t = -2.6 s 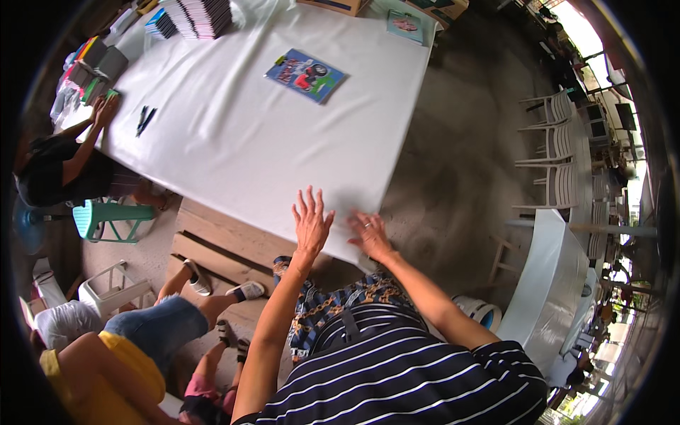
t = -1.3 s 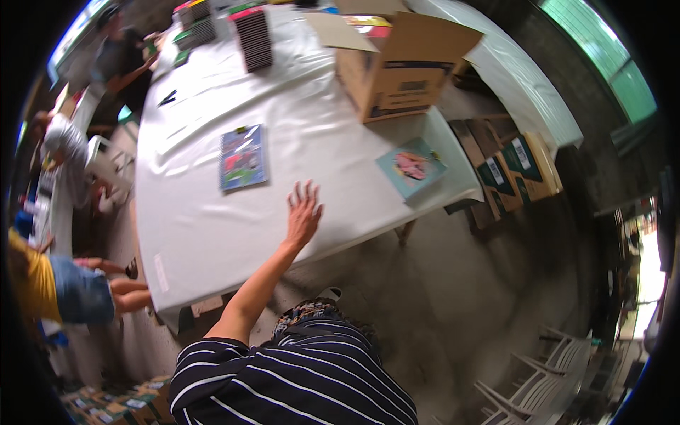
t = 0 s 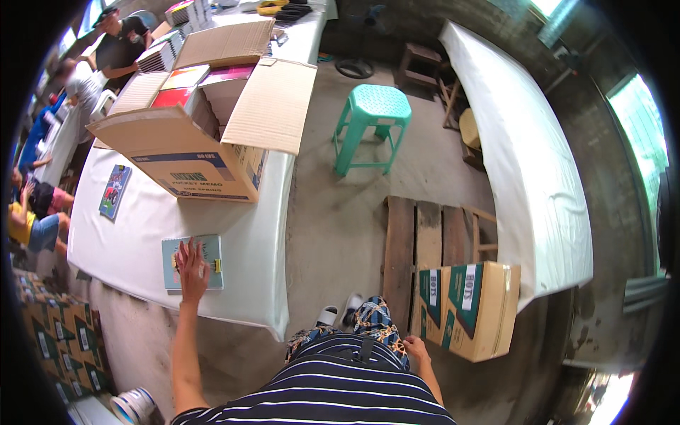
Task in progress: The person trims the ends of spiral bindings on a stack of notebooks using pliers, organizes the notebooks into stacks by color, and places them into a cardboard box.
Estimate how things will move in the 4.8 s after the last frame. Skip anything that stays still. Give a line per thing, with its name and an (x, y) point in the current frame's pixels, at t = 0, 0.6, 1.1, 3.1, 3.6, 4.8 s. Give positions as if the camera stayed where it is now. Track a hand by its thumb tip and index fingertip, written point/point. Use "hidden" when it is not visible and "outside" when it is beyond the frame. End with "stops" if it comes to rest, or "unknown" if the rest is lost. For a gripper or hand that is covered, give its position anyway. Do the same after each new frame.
stack of blue spiral notebooks: hidden (255, 56) (255, 56) (276, 65) (276, 56) (283, 51)
blue-handled cutting pliers: hidden (280, 43) (280, 43) (280, 43) (280, 43) (295, 38)
left hand: (204, 265)/(198, 243) (360, 184)/(354, 163) (304, 95)/(291, 94) (254, 56)/(255, 66) (260, 39)/(248, 60) (280, 39)/(272, 36)
right hand: (403, 342)/(406, 338) (425, 218)/(425, 215) (346, 120)/(345, 119) (305, 60)/(298, 63) (290, 65)/(285, 55) (294, 40)/(293, 47)

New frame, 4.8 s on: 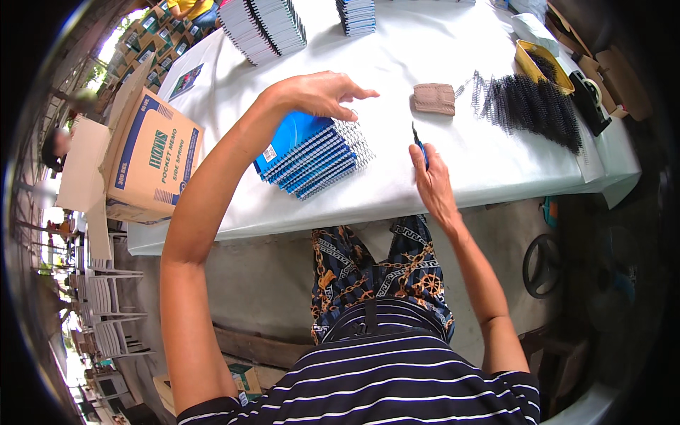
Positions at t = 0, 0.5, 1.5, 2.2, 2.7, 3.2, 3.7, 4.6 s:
blue-handled cutting pliers: (420, 148) (342, 165) (337, 169) (342, 171) (345, 168) (346, 173) (348, 175) (352, 176)
left hand: (354, 120)/(374, 95) (346, 124)/(381, 104) (345, 129)/(386, 105) (342, 127)/(386, 109) (349, 138)/(385, 123) (346, 135)/(383, 118) (349, 140)/(374, 126) (349, 140)/(370, 129)
right hand: (411, 148)/(413, 158) (365, 140)/(323, 181) (363, 144)/(319, 183) (366, 149)/(322, 185) (366, 149)/(336, 187) (370, 150)/(326, 185) (373, 155)/(328, 190) (375, 160)/(332, 192)

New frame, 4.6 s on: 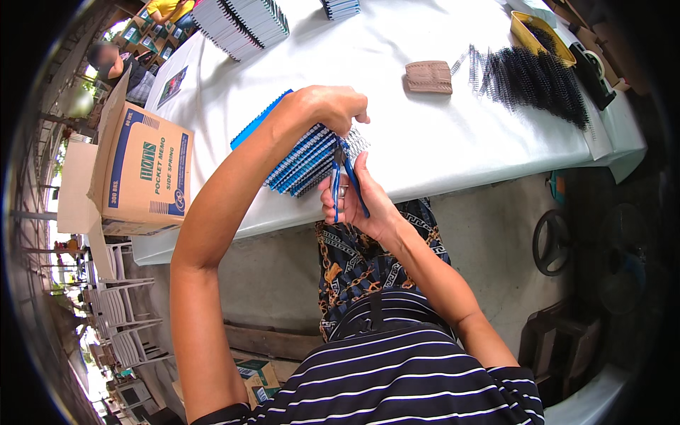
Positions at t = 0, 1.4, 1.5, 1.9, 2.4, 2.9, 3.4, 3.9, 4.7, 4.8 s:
stack of blue spiral notebooks: (297, 153) (298, 153) (299, 152) (298, 153) (293, 147) (289, 145) (291, 144) (287, 140) stops
blue-handled cutting pliers: (343, 171) (343, 170) (342, 167) (346, 176) (347, 178) (348, 183) (352, 180) (352, 178) (351, 187) (352, 188)
left hand: (339, 131)/(361, 117) (336, 134)/(352, 120) (335, 133)/(350, 119) (337, 134)/(354, 122) (340, 136)/(358, 128) (342, 140)/(355, 134) (346, 137)/(357, 136) (347, 140)/(357, 137) (351, 145)/(362, 141) (350, 146)/(361, 141)
right hand: (368, 151)/(325, 189) (363, 146)/(331, 186) (361, 144)/(333, 184) (364, 151)/(330, 189) (367, 155)/(331, 192) (367, 161)/(330, 196) (370, 158)/(334, 193) (370, 157)/(343, 190) (369, 165)/(332, 198) (369, 165)/(333, 198)

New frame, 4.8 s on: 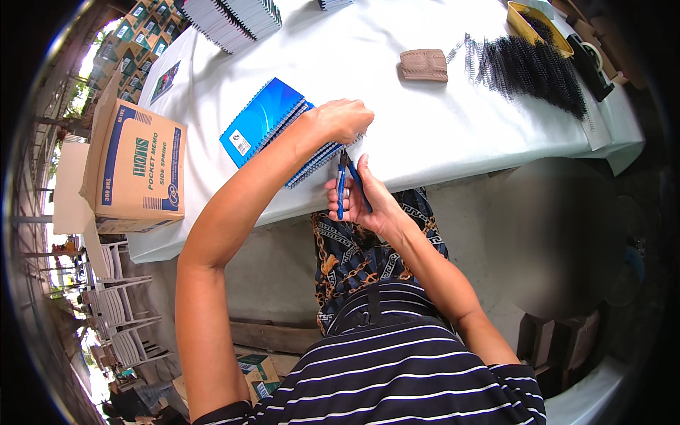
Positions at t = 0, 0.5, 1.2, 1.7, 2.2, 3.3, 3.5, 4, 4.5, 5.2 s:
blue-handled cutting pliers: (347, 176) (348, 169) (379, 162) (411, 82) (411, 82) (411, 82) (411, 82) (411, 82) (411, 82) (386, 133)
bunch of spiral wire offcuts: hidden hidden (357, 144) (361, 149) (355, 136) (327, 73) hidden hidden hidden hidden
left hand: (345, 134)/(356, 130) (347, 132)/(354, 126) (355, 124)/(360, 120) (353, 133)/(355, 104) (282, 216)/(285, 195) (286, 205)/(267, 190) (296, 200)/(273, 191) (314, 201)/(288, 197) (300, 191)/(275, 184) (316, 158)/(253, 149)
right hand: (365, 154)/(328, 187) (364, 148)/(338, 181) (386, 136)/(371, 174) (350, 169)/(352, 109) (357, 144)/(363, 132) (329, 69)/(335, 62) (338, 75)/(337, 70) outside (463, 72)/(466, 66) (407, 141)/(392, 116)

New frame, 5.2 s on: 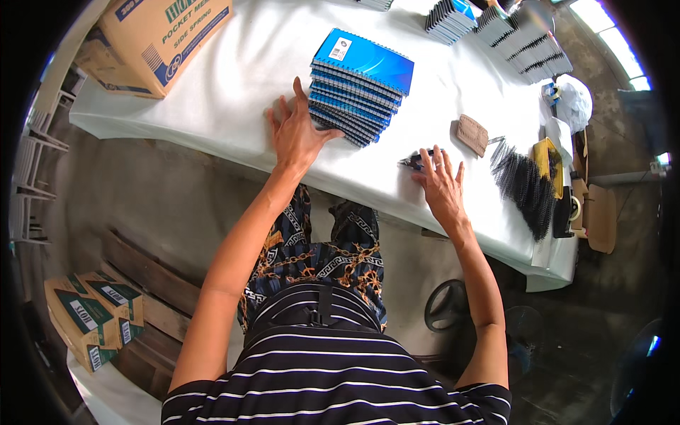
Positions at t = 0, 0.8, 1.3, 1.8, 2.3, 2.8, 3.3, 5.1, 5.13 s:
blue-handled cutting pliers: (421, 161) (395, 158) (388, 141) (381, 143) (384, 139) (381, 139) (379, 140) (391, 145) (389, 145)
right hand: (418, 176)/(424, 151) (398, 174)/(414, 152) (397, 151)/(388, 144) (389, 152)/(383, 146) (394, 152)/(384, 145) (392, 151)/(383, 146) (392, 157)/(386, 148) (414, 157)/(413, 152) (412, 155)/(410, 149)

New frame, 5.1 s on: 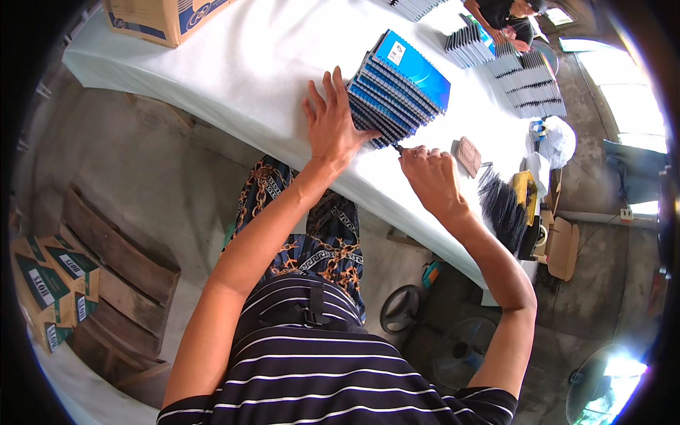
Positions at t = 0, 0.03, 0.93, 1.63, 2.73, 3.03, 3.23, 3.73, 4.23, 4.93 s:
blue-handled cutting pliers: (409, 154) (408, 153) (429, 143) (435, 141) (437, 137) (436, 137) (437, 134) (437, 141) (439, 134) (446, 133)
left hand: (380, 134)/(335, 71) (380, 134)/(335, 71) (393, 134)/(336, 72) (395, 132)/(334, 70) (405, 127)/(348, 60) (404, 127)/(349, 60) unknown
right hand: (422, 168)/(421, 163) (421, 166)/(420, 160) (434, 153)/(430, 142) (440, 153)/(437, 139) (444, 148)/(437, 138) (443, 149)/(438, 139) (444, 147)/(440, 138) (442, 149)/(444, 145) (445, 147)/(445, 144) (455, 144)/(454, 140)

